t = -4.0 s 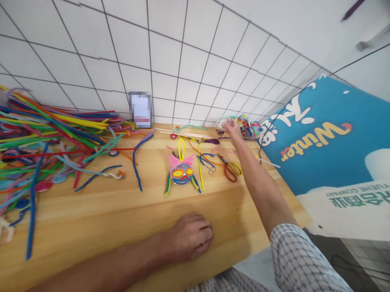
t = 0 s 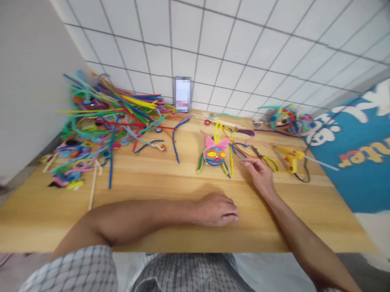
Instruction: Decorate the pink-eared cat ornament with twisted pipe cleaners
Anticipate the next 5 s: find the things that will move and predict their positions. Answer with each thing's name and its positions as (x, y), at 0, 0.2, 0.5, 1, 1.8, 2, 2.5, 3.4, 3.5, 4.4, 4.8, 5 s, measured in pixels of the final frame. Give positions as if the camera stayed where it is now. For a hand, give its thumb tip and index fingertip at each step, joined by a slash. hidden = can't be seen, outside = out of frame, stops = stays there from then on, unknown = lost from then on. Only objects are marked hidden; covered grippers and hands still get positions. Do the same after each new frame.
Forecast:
wooden stick: (93, 187) (93, 187) (93, 187) (93, 187) (93, 187) (93, 187) (93, 187) (93, 187) (93, 187) (93, 187) (93, 187) (90, 204)
left hand: (238, 221)/(234, 219) (238, 220)/(235, 217) (237, 220)/(234, 218) (236, 219)/(234, 222) (233, 228)/(228, 233) (207, 211)/(202, 215) (174, 182)/(175, 186) (178, 191)/(177, 195) (179, 192)/(178, 195) (185, 141)/(181, 146) unknown
right hand: (245, 162)/(244, 160) (240, 165)/(238, 164) (243, 164)/(241, 162) (243, 164)/(242, 162) (243, 164)/(241, 163) (243, 164)/(240, 163) (242, 165)/(239, 164) (240, 165)/(237, 167) stops

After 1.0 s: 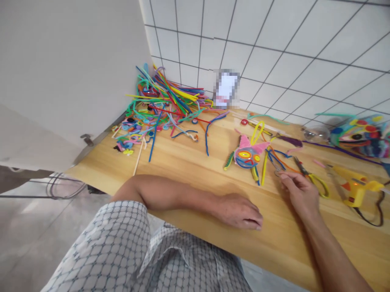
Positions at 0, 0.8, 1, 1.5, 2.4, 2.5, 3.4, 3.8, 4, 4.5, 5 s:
wooden stick: (139, 157) (139, 157) (139, 157) (139, 157) (139, 157) (139, 157) (139, 157) (139, 157) (134, 169) (159, 139) (205, 142)
left hand: (258, 230)/(254, 232) (253, 237)/(247, 239) (229, 208)/(223, 211) (201, 171)/(201, 176) (203, 181)/(201, 185) (203, 182)/(201, 185) (220, 135)/(215, 139) unknown
right hand: (280, 174)/(278, 173) (280, 175)/(277, 173) (280, 175)/(276, 174) (278, 176)/(274, 174) (276, 175)/(270, 176) stops

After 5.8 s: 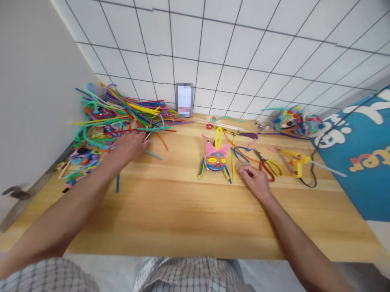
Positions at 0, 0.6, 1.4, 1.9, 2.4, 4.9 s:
small red round bell: (209, 127) (209, 127) (209, 126) (202, 124) stops
left hand: (150, 140)/(144, 138) (199, 132)/(198, 131) (211, 129)/(208, 126) (202, 126)/(202, 126) (202, 127)/(201, 122) unknown

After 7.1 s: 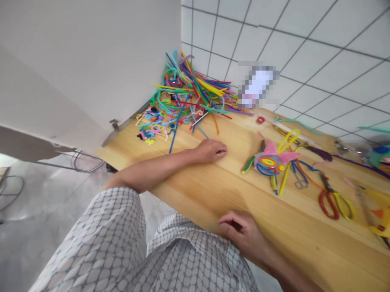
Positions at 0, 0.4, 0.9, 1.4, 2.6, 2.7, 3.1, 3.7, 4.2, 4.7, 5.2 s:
left hand: (223, 152)/(223, 156) (224, 153)/(222, 155) (225, 153)/(222, 155) (236, 152)/(231, 151) (257, 169)/(262, 156) stops
right hand: (219, 223)/(216, 226) (217, 220)/(213, 221) (216, 220)/(210, 220) (311, 189)/(304, 189) (270, 176)/(280, 165) (270, 177)/(280, 165) (271, 176)/(279, 165) stops

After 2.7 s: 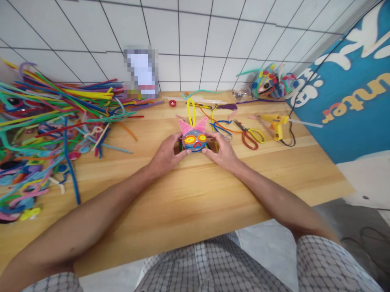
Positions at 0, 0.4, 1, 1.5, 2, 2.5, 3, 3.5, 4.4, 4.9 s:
left hand: (189, 150)/(186, 134) (190, 150)/(187, 134) (190, 150)/(187, 133) (190, 149)/(186, 133) (191, 151)/(186, 132) (191, 150)/(187, 135) (189, 151)/(186, 135) (179, 138)/(174, 130) (178, 138)/(176, 132) (182, 141)/(180, 135)
right hand: (202, 150)/(204, 135) (202, 149)/(203, 135) (202, 149)/(203, 134) (202, 149)/(202, 135) (202, 149)/(203, 135) (202, 147)/(202, 134) (201, 149)/(201, 135) (245, 119)/(246, 122) (257, 108)/(253, 110) (245, 123)/(240, 122)

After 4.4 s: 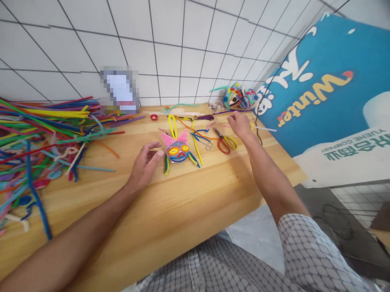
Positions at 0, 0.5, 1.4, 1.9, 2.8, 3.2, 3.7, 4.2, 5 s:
red and yellow scissors: (223, 140) (223, 140) (223, 140) (223, 140) (222, 141) (229, 147) (241, 170) (228, 170) (226, 170)
left hand: (162, 151)/(160, 145) (166, 154)/(164, 147) (168, 154)/(165, 147) (169, 155)/(167, 148) (159, 151)/(157, 145) (175, 165)/(176, 165) (245, 173)/(235, 169) (224, 166)/(218, 177) (224, 168)/(214, 179)
right hand: (229, 118)/(227, 120) (222, 131)/(217, 130) (218, 125)/(217, 127) (217, 127)/(217, 130) (223, 142)/(226, 137) (230, 149)/(228, 141) (225, 173)/(237, 148) (226, 154)/(228, 150) (229, 149)/(226, 147)

